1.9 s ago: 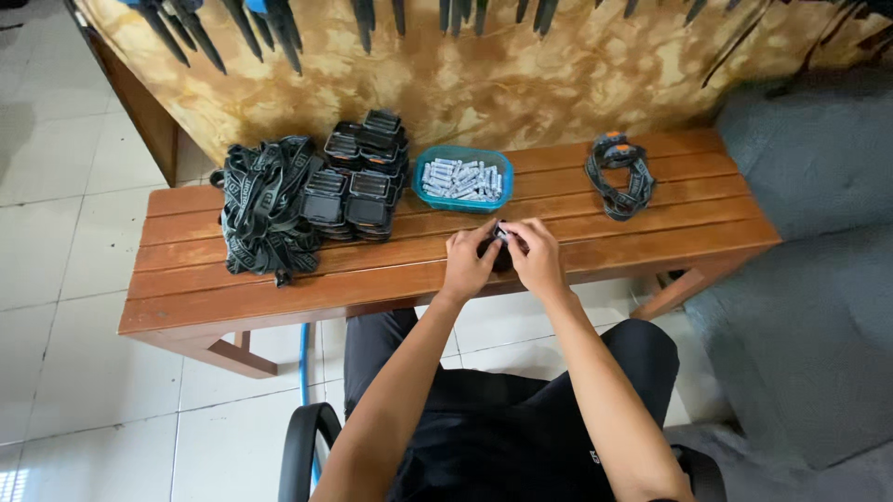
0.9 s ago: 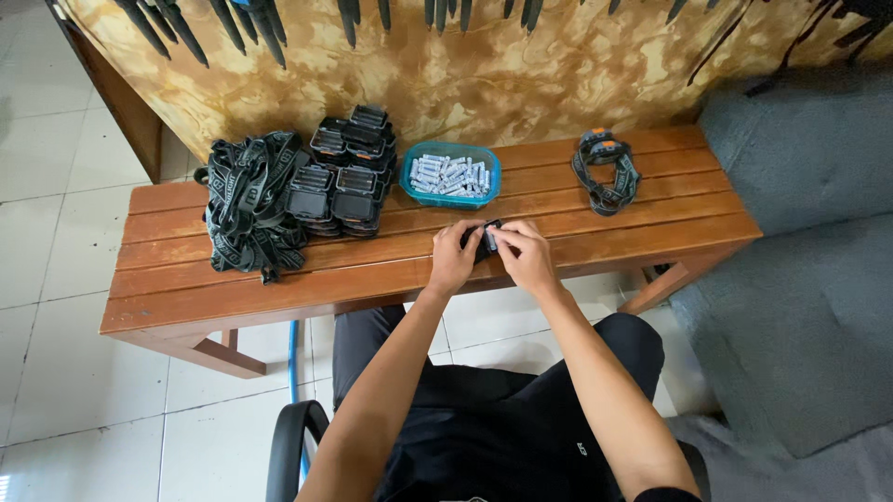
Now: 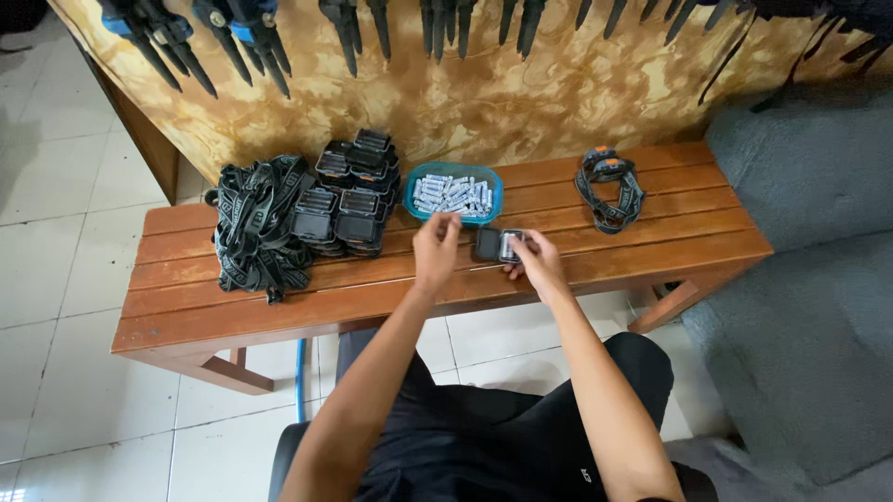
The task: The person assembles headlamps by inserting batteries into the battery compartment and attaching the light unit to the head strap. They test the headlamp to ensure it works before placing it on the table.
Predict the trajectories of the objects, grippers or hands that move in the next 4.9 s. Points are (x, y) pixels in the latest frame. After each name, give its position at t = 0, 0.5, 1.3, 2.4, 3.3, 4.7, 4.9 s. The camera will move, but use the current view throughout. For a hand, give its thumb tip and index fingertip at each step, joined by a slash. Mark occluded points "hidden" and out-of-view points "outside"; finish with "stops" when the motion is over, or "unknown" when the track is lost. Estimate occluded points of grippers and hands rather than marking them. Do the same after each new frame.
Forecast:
white AAA battery: hidden hidden (476, 223) (537, 253) (523, 256) (524, 255) (515, 261)
left hand: (457, 220)/(461, 218) (442, 205)/(440, 195) (478, 227)/(485, 217) (508, 265)/(490, 238) (511, 282)/(506, 245) (503, 262)/(494, 229) (499, 258)/(497, 223)
right hand: (510, 239)/(512, 232) (510, 241)/(517, 229) (520, 239)/(522, 226) (543, 262)/(545, 252) (529, 264)/(529, 258) (525, 251)/(535, 248) (523, 255)/(530, 259)

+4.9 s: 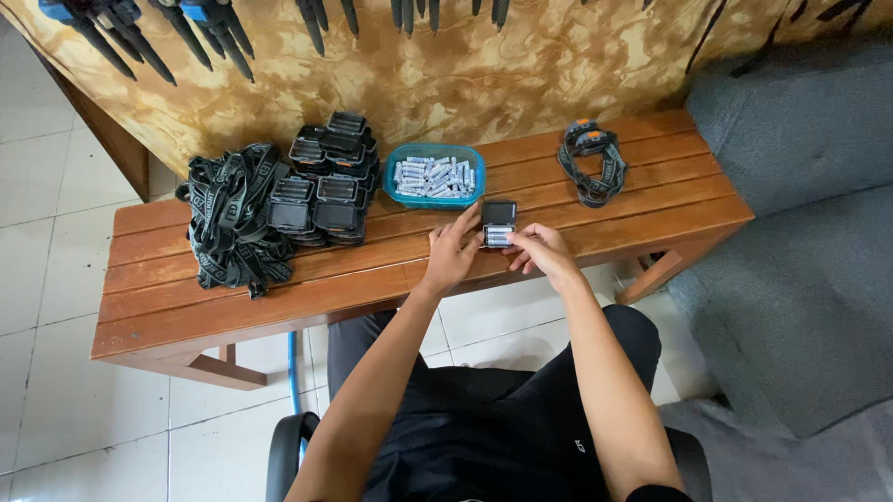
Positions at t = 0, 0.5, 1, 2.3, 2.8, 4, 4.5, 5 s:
left hand: (482, 239)/(479, 204) (488, 237)/(484, 223) (488, 231)/(482, 235) (498, 251)/(476, 221) (482, 222)/(486, 234) (490, 227)/(485, 234) (485, 232)/(485, 212) (486, 232)/(483, 217)
right hand: (506, 234)/(513, 238) (494, 234)/(500, 227) (495, 234)/(497, 230) (497, 237)/(497, 217) (498, 235)/(494, 214) (494, 243)/(493, 221) (478, 246)/(482, 233) (501, 230)/(514, 204)

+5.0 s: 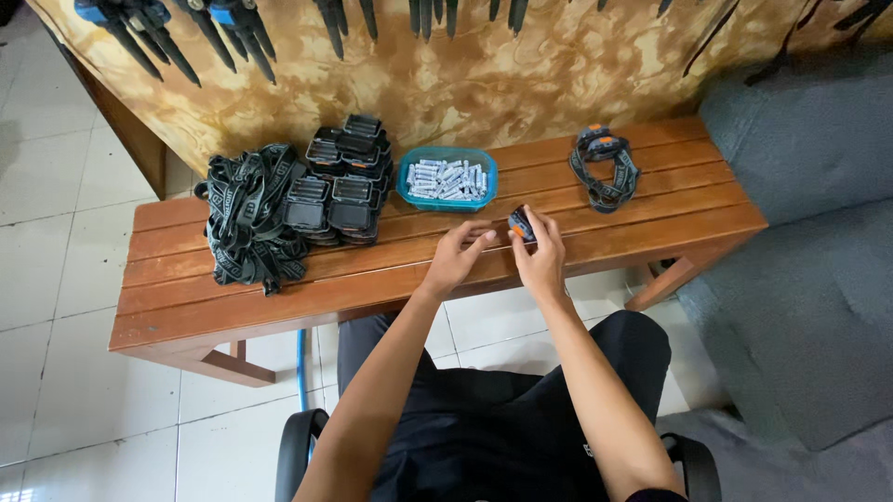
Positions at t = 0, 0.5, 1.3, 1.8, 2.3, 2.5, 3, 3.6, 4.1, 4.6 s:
black and orange headlamp unit: (522, 227) (500, 236) (501, 244) stops
black and gray printed head strap: hidden hidden hidden hidden hidden (238, 180) (235, 163) (295, 172) (481, 271) (490, 288)
left hand: (496, 234)/(494, 220) (490, 236)/(495, 215) (484, 237)/(488, 227) (481, 247)/(481, 236) (205, 195)/(200, 193) (241, 188)/(224, 184) (223, 169)/(221, 158) (294, 154)/(289, 142) (473, 276)/(468, 259) (414, 260)/(428, 246)
right hand: (512, 233)/(525, 207) (483, 251)/(505, 221) (479, 251)/(515, 239) (486, 262)/(525, 232) (519, 267)/(540, 251) (523, 265)/(537, 251) (526, 267)/(538, 255) (540, 247)/(550, 237) (497, 291)/(487, 262) (572, 297)/(576, 269)

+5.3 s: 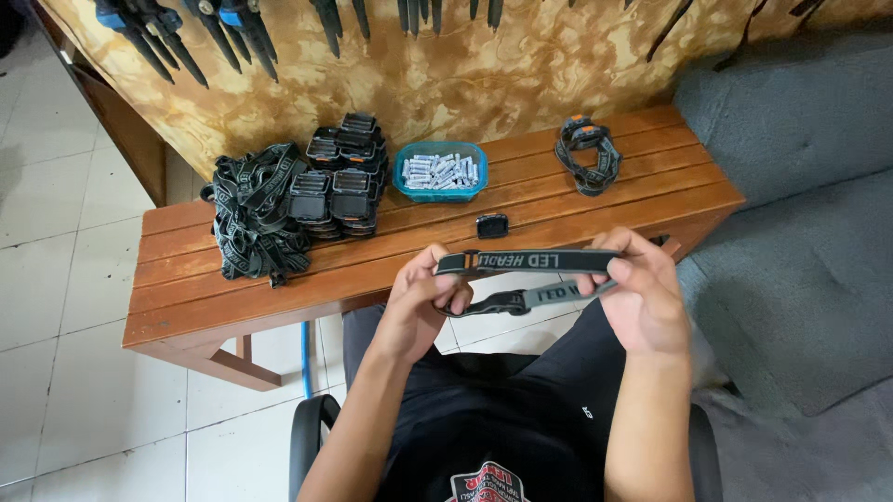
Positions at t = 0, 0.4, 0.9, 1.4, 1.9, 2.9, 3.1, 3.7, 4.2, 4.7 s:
black and gray printed head strap: (523, 275) (487, 283) (510, 266) (505, 288) (519, 289) (501, 307) (513, 310) (534, 291) (543, 298) (514, 294)
left hand: (451, 280)/(448, 279) (488, 279)/(502, 256) (485, 287)/(482, 248) (487, 291)/(496, 259) (489, 301)/(494, 252) (522, 323)/(524, 284) (517, 309)/(516, 273) (489, 285)/(492, 280) (469, 301)/(476, 299) (519, 302)/(520, 274)
right hand: (611, 267)/(602, 268) (517, 311)/(506, 237) (560, 267)/(560, 237) (529, 305)/(530, 256) (566, 285)/(558, 278) (534, 294)/(530, 283) (546, 292)/(543, 281) (576, 291)/(591, 296) (634, 265)/(626, 289) (517, 311)/(515, 296)

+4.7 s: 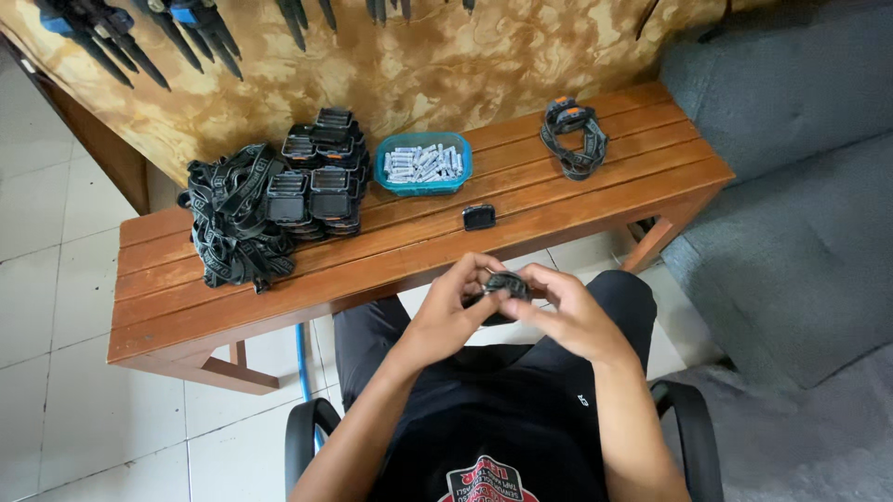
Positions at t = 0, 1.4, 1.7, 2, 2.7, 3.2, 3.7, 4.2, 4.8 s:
black and orange headlamp unit: (479, 216) (479, 216) (479, 216) (480, 216) (502, 237) (510, 245) (499, 264) (490, 263) (481, 280)
black and gray printed head strap: (501, 290) (534, 268) (562, 282) (542, 284) (525, 278) (530, 283) (523, 284) (520, 286) (518, 307)
left hand: (506, 298)/(507, 269) (483, 255)/(486, 234) (477, 229)/(453, 205) (489, 223)/(467, 213) (505, 232)/(513, 224) (516, 273)/(517, 244) (507, 263)/(516, 236) (491, 259)/(501, 239) (510, 291)/(504, 242)
right hand: (505, 308)/(502, 292) (548, 270)/(549, 260) (543, 279)/(543, 272) (538, 285)/(539, 277) (524, 268)/(522, 232) (539, 264)/(537, 254) (535, 258)/(528, 263) (531, 269)/(527, 271) (527, 285)/(531, 302)

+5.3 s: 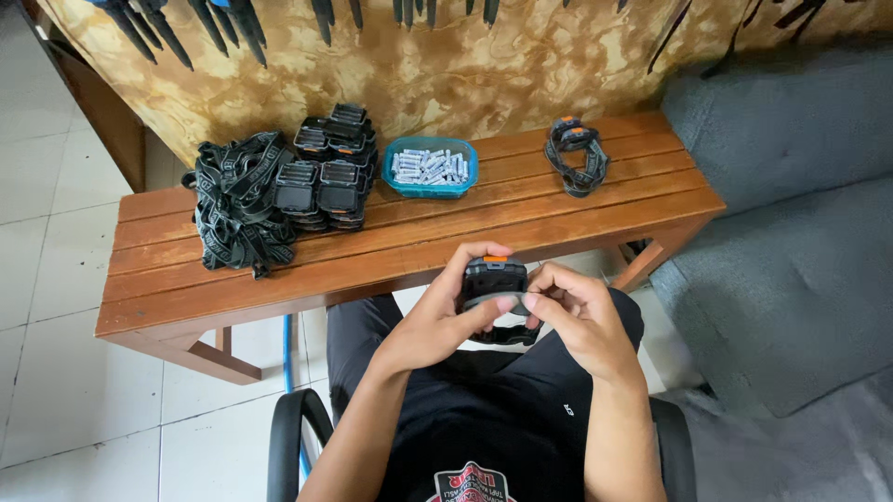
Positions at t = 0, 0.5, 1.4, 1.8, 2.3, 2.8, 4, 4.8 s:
black and orange headlamp unit: (495, 279) (487, 273) (485, 268) (511, 279) (543, 264) (546, 278) (547, 301) (537, 310)
black and gray printed head strap: (508, 315) (521, 297) (534, 294) (510, 315) (508, 305) (512, 313) (503, 315) (508, 303)
left hand: (507, 304)/(511, 252) (493, 256)/(503, 258) (498, 275)/(492, 245) (521, 281)/(522, 231) (502, 282)/(502, 299) (505, 290)/(506, 284) (505, 281)/(505, 293) (504, 287)/(502, 271)
right hand: (524, 294)/(524, 312) (525, 264)/(522, 271) (568, 283)/(554, 256) (531, 289)/(523, 235) (556, 274)/(554, 242) (573, 290)/(536, 249) (521, 320)/(522, 276) (524, 309)/(535, 278)

